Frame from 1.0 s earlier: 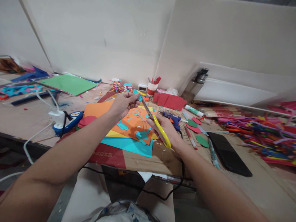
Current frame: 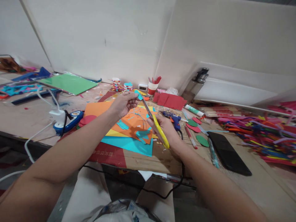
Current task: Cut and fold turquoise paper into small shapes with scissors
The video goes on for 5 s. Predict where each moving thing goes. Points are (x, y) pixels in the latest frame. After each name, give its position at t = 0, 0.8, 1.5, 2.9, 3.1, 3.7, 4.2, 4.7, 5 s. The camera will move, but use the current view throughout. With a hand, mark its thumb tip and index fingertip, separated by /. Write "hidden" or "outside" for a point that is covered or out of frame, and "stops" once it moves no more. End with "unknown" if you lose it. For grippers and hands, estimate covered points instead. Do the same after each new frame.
yellow-handled scissors: (154, 120) (160, 117) (155, 121) (154, 123) (155, 123) (161, 118) (162, 119) (160, 123) (157, 124)
small turquoise paper petal: (139, 95) (138, 96) (138, 96) (138, 97) (138, 96) (120, 119) (125, 124) hidden hidden
left hand: (139, 94)/(136, 96) (142, 97)/(135, 96) (137, 93)/(136, 95) (136, 94)/(136, 95) (136, 94)/(136, 95) (124, 120)/(124, 120) (129, 118)/(128, 117) (143, 126)/(146, 124) (145, 122)/(141, 123)
right hand: (146, 121)/(148, 124) (150, 116)/(152, 119) (146, 120)/(151, 125) (146, 120)/(151, 127) (145, 121)/(150, 127) (152, 115)/(155, 120) (152, 114)/(153, 118) (160, 122)/(162, 120) (159, 125)/(160, 120)

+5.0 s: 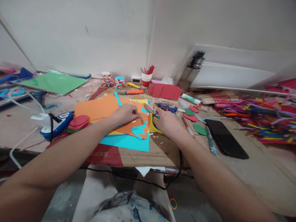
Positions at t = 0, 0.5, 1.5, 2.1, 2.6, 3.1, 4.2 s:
yellow-handled scissors: (152, 117) (152, 119) (154, 123) stops
bunch of turquoise paper cutouts: (139, 130) (140, 130) (141, 121) (144, 109) (144, 106) stops
left hand: (140, 116)/(136, 118) (137, 136)/(137, 127) (139, 126)/(135, 126) (148, 111)/(147, 112) (148, 108)/(147, 110) (145, 107)/(148, 107) (149, 108)/(146, 108)
right hand: (155, 118)/(156, 112) (155, 118)/(153, 116) (153, 113)/(150, 114) (148, 109)/(149, 107) (145, 107)/(148, 109) stops

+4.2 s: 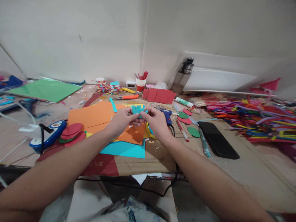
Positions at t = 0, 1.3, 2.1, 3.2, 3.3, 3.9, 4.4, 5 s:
bunch of turquoise paper cutouts: (138, 110) (139, 112) (140, 113) stops
left hand: (143, 114)/(141, 114) (142, 114)/(140, 116) (143, 115)/(141, 115) (144, 117)/(141, 116) (143, 116)/(140, 116) (144, 116)/(139, 118) (142, 115)/(138, 116) (141, 115)/(137, 119)

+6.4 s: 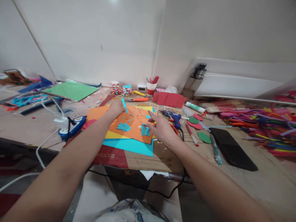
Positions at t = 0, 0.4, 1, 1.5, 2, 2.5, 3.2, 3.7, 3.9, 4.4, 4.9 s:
long turquoise paper strip: (125, 105) (126, 107) (125, 98) (153, 112) (153, 104) (136, 97) (138, 96) (151, 101) (153, 102) (154, 102) (150, 101)
short turquoise paper piece: (148, 117) (148, 117) (148, 117) (148, 117) (148, 117) (148, 117) (148, 117) (153, 110) (153, 111) (153, 111) (158, 110)
left hand: (125, 110)/(123, 110) (127, 109)/(124, 109) (127, 100)/(123, 101) (144, 105)/(146, 107) (153, 108)/(150, 113) (142, 102)/(138, 102) (143, 102)/(141, 104) (152, 111)/(150, 115) (152, 113)/(153, 116) (154, 112)/(153, 116) (150, 109)/(148, 113)
right hand: (148, 123)/(148, 124) (148, 124)/(148, 124) (150, 120)/(150, 119) (160, 107)/(156, 108) (154, 114)/(158, 110) (149, 123)/(148, 123) (150, 117)/(149, 119) (152, 113)/(155, 113) (151, 113)/(155, 113) (152, 113)/(155, 113) (156, 111)/(159, 111)

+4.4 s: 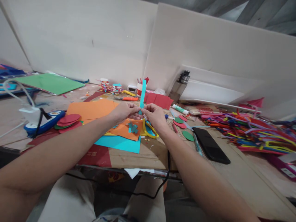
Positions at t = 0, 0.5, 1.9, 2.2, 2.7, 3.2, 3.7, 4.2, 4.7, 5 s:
yellow-handled scissors: (145, 126) (145, 126) (145, 126) (145, 126) (145, 126) (145, 126) (145, 126) (145, 122) (149, 111) (149, 115)
long turquoise paper strip: (143, 96) (139, 96) (149, 97) (149, 100) (149, 99) (148, 99) (146, 100) (136, 96) (130, 92) (131, 92)
short turquoise paper piece: (142, 108) (147, 107) (144, 111) (144, 112) (143, 113) (143, 113) (141, 113) (137, 114) stops
left hand: (142, 108)/(142, 112) (139, 106)/(137, 109) (144, 114)/(145, 114) (145, 115)/(144, 114) (144, 110)/(144, 115) (144, 114)/(142, 116) (142, 114)/(141, 113) (134, 109)/(131, 108) (128, 105)/(125, 103) (128, 105)/(125, 103)
right hand: (141, 108)/(144, 110) (145, 107)/(148, 108) (144, 107)/(147, 111) (143, 108)/(146, 112) (143, 108)/(146, 113) (142, 109)/(146, 114) (140, 108)/(144, 114) (150, 125)/(149, 119) (147, 118)/(144, 111) (144, 117)/(146, 118)

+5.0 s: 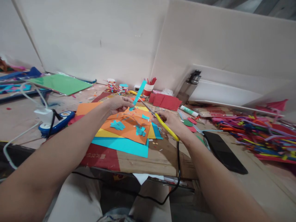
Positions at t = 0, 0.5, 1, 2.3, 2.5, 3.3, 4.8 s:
yellow-handled scissors: (158, 118) (157, 121) (157, 121) (156, 124) (159, 125) (154, 132) (154, 132)
long turquoise paper strip: (139, 94) (142, 98) (143, 97) (138, 112) (138, 112) (139, 108) (136, 102)
left hand: (136, 107)/(133, 105) (136, 111)/(136, 109) (136, 111)/(135, 109) (135, 116)/(133, 112) (135, 112)/(131, 110) (142, 111)/(136, 109) (136, 104)/(132, 105)
right hand: (153, 120)/(155, 121) (150, 122)/(157, 127) (151, 123)/(158, 128) (151, 127)/(152, 129) (158, 125)/(157, 126) (142, 107)/(143, 108) (133, 105)/(139, 104)

